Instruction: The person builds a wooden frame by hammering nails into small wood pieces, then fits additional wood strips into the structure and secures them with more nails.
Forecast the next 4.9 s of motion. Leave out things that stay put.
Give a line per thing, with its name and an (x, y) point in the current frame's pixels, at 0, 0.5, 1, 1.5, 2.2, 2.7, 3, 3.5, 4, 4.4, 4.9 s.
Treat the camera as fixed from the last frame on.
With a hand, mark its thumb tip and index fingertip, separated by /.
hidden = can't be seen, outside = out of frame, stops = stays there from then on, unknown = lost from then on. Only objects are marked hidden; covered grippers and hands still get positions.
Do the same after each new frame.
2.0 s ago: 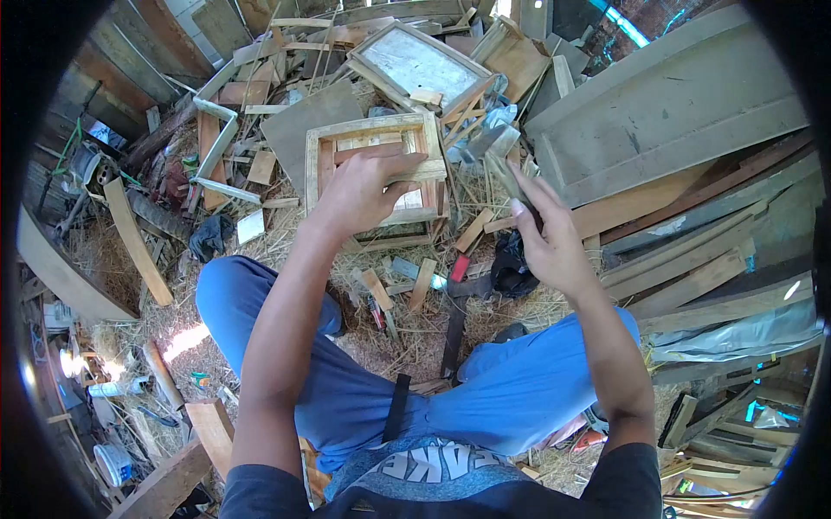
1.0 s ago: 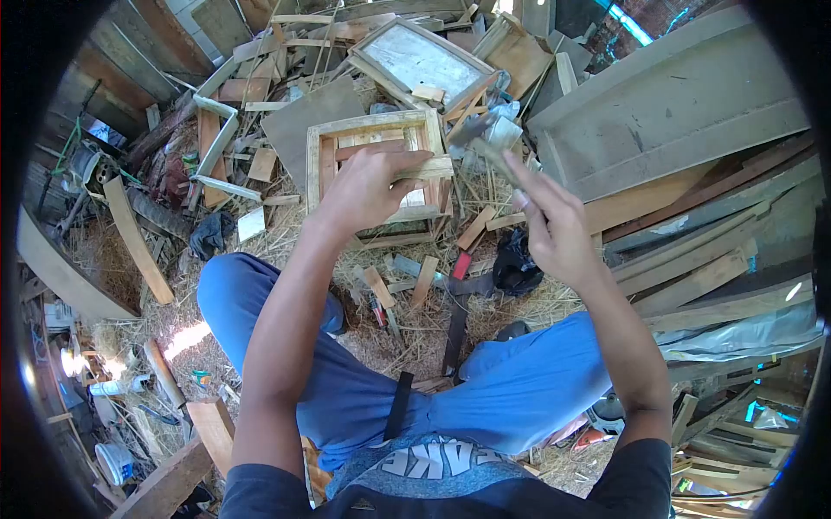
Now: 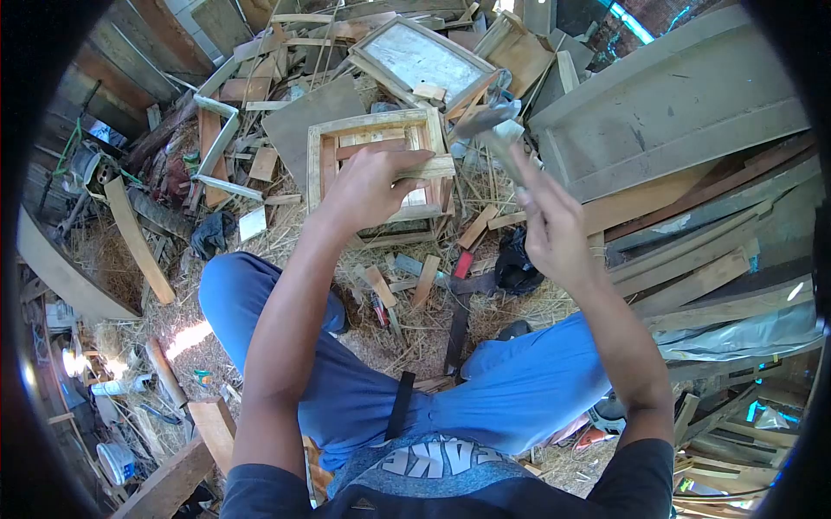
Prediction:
wooden-handled hammer: (512, 166) (511, 162) (494, 180) (496, 185) (520, 161) (509, 165) (470, 191) (458, 181) (454, 182) (451, 183) (464, 174)
L-shaped pair of joined wood strips: (417, 167) (416, 167) (415, 167) (415, 167) (414, 167) (413, 167) (419, 168) (399, 153) (397, 155) (394, 159) (376, 138)
left hand: (411, 186)/(425, 153) (408, 182)/(423, 152) (409, 181)/(422, 150) (410, 179)/(426, 153) (410, 177)/(426, 152) (406, 182)/(418, 151) (410, 177)/(426, 152) (406, 157)/(414, 134) (399, 155)/(409, 136) (397, 155)/(403, 140) (379, 131)/(385, 129)
right hand: (524, 190)/(516, 137) (520, 200)/(500, 149) (523, 207)/(493, 167) (515, 210)/(491, 165) (522, 188)/(520, 135) (506, 200)/(495, 150) (441, 196)/(463, 162) (433, 184)/(440, 169) (437, 183)/(435, 169) (433, 190)/(428, 183) (446, 178)/(450, 166)

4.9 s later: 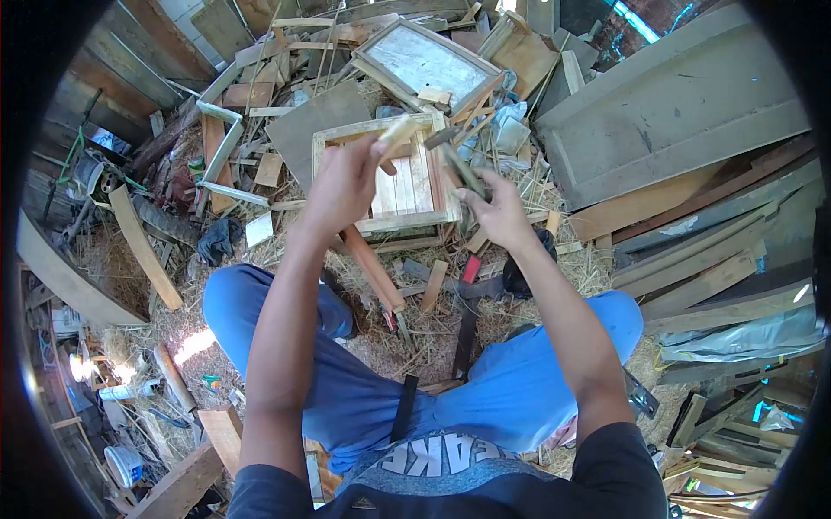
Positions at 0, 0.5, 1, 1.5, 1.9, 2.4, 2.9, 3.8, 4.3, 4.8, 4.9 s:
wooden-handled hammer: (473, 183) (466, 183) (472, 185) (488, 243) (479, 259) (481, 251) (474, 249) (478, 244) (476, 246) (485, 231) (478, 241)
L-shaped pair of joined wood strips: (383, 149) (379, 165) (388, 192) (410, 245) (422, 245) stops
left hand: (386, 143)/(392, 140) (381, 149)/(391, 163) (398, 181)/(403, 186) (419, 236)/(423, 253) (430, 233)/(435, 253) (431, 223)/(439, 233) (432, 220)/(440, 238) (428, 223)/(440, 234) stops
right hand: (454, 187)/(459, 174) (442, 176)/(451, 176) (458, 170)/(456, 174) (481, 252)/(483, 228) (485, 268)/(487, 239) (485, 262)/(487, 233) (480, 260)/(477, 229) (482, 255)/(485, 227) (487, 250)/(489, 222) (495, 248)/(499, 221) (485, 253)/(484, 227)

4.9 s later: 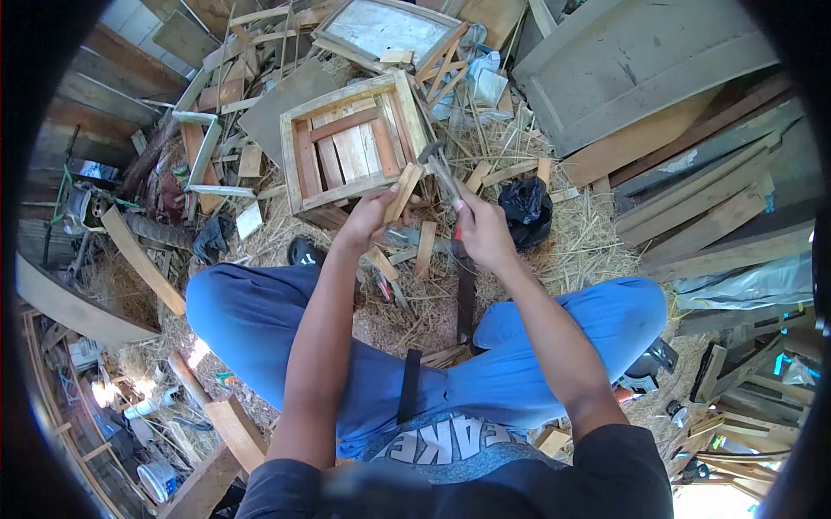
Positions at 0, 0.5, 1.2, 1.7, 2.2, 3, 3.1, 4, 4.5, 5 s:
wooden-handled hammer: (453, 191) (447, 195) (487, 172) (480, 184) (460, 190) (461, 185) (473, 174) (473, 170) (467, 172) (465, 172)
left hand: (397, 182)/(417, 196) (396, 182)/(416, 198) (401, 166)/(416, 184) (402, 183)/(412, 191) (395, 184)/(402, 201) stops
right hand: (462, 202)/(458, 175) (456, 196)/(451, 170) (485, 178)/(483, 151) (483, 189)/(475, 167) (469, 183)/(461, 161) (466, 185)/(453, 163) (472, 177)/(462, 156) (476, 173)/(468, 146) (471, 180)/(462, 152) (469, 181)/(461, 150)

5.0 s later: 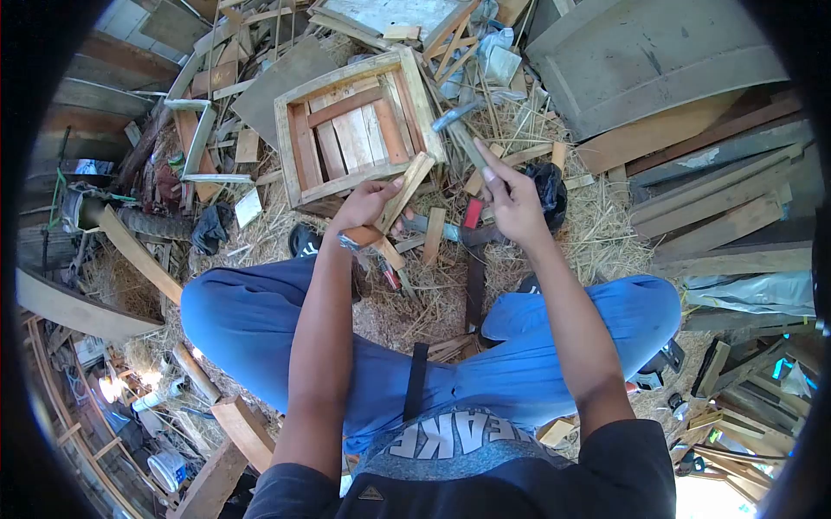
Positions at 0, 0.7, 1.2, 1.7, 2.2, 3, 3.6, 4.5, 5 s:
wooden-handled hammer: (480, 163) (465, 184) (460, 193) (496, 174) (482, 186) (468, 201) (498, 187) (472, 210) (473, 209)
L-shaped pair of joined wood strips: (400, 199) (404, 199) (406, 202) (407, 201) (420, 197) (415, 193) stops
left hand: (400, 176)/(407, 195) (404, 175)/(412, 195) (406, 177)/(415, 197) (406, 177)/(414, 195) (419, 177)/(437, 189) (418, 178)/(426, 196) (417, 179)/(429, 193) (416, 180)/(430, 185) (417, 181)/(430, 183)
right hand: (485, 174)/(476, 139) (477, 196)/(464, 164) (470, 196)/(464, 164) (494, 174)/(486, 163) (475, 185)/(481, 155) (476, 187)/(475, 154) (498, 173)/(507, 142) (476, 188)/(473, 162) (477, 183)/(475, 158)

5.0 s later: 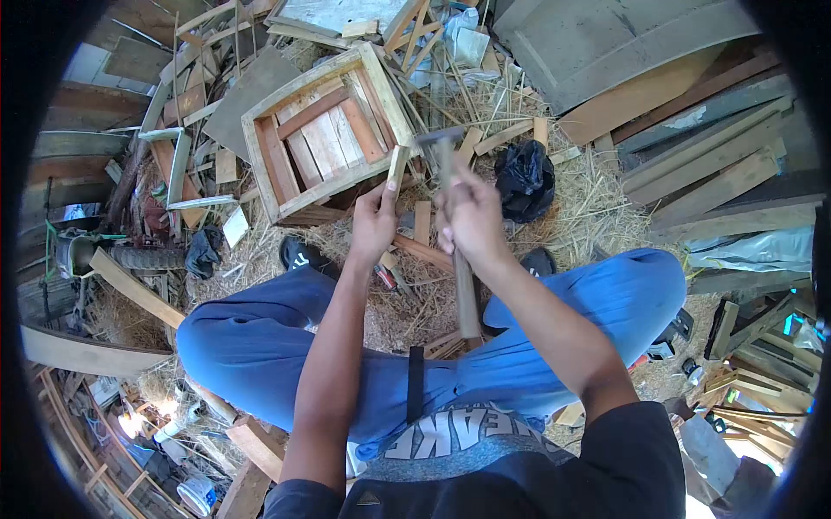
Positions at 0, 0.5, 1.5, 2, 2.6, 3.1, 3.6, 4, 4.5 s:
wooden-handled hammer: (452, 201) (453, 199) (464, 210) (462, 197) (478, 173) (470, 144) (464, 146) (471, 148) (462, 154)
L-shaped pair of joined wood strips: (392, 188) (390, 188) (386, 171) (366, 137) (379, 92) (392, 105) (395, 103) (390, 105) (402, 106)
left hand: (392, 179)/(408, 179) (385, 172)/(409, 184) (312, 163)/(358, 155) (345, 84)/(337, 95) (387, 53)/(386, 62) (410, 55)/(404, 63) (413, 67)/(399, 62) (414, 56)/(395, 61) (422, 61)/(405, 59)
right hand: (452, 173)/(448, 147) (442, 178)/(431, 155) (452, 161)/(455, 165) (454, 186)/(442, 186) (478, 172)/(471, 155) (468, 146)/(462, 134) (463, 149)/(458, 136) (472, 151)/(465, 140) (467, 157)/(459, 143)

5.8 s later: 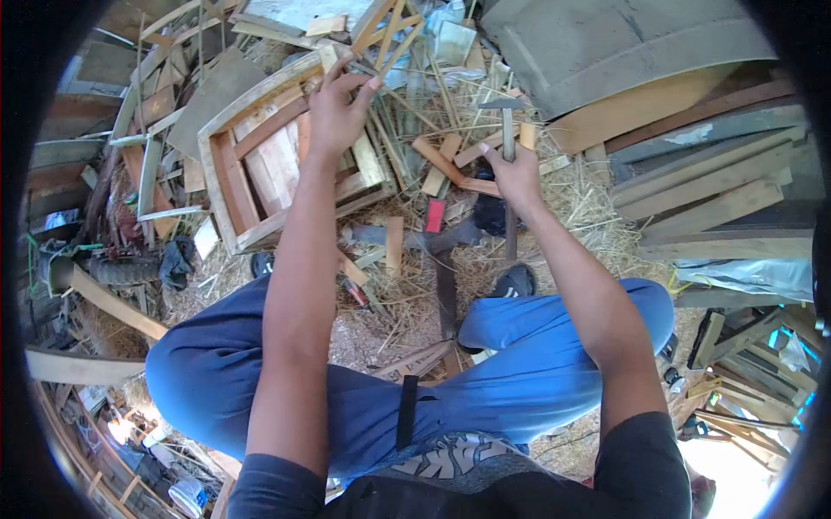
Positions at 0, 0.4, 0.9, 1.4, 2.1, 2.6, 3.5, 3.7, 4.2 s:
wooden-handled hammer: (509, 156) (497, 187) (505, 135) (447, 145) (456, 161) (452, 156) (429, 222) (429, 217) (412, 227)
L-shaped pair of joined wood strips: (475, 186) (476, 192) (475, 138) (393, 169) (298, 144) (312, 148) (317, 196) (305, 207) (308, 187)
left hand: (377, 79)/(375, 77) (376, 82)/(373, 77) (319, 54)/(325, 63) (239, 182)/(234, 133) (145, 152)/(144, 144) (139, 156)/(145, 138) (272, 171)/(288, 192) (250, 178)/(261, 196) (264, 163)/(261, 179)
right hand: (482, 141)/(492, 150) (480, 196)/(498, 193) (489, 152)/(503, 150) (418, 176)/(439, 166) (404, 132)/(404, 147) (396, 148)/(402, 129) (393, 202)/(392, 216) (409, 210)/(410, 224) (408, 227)/(404, 191)

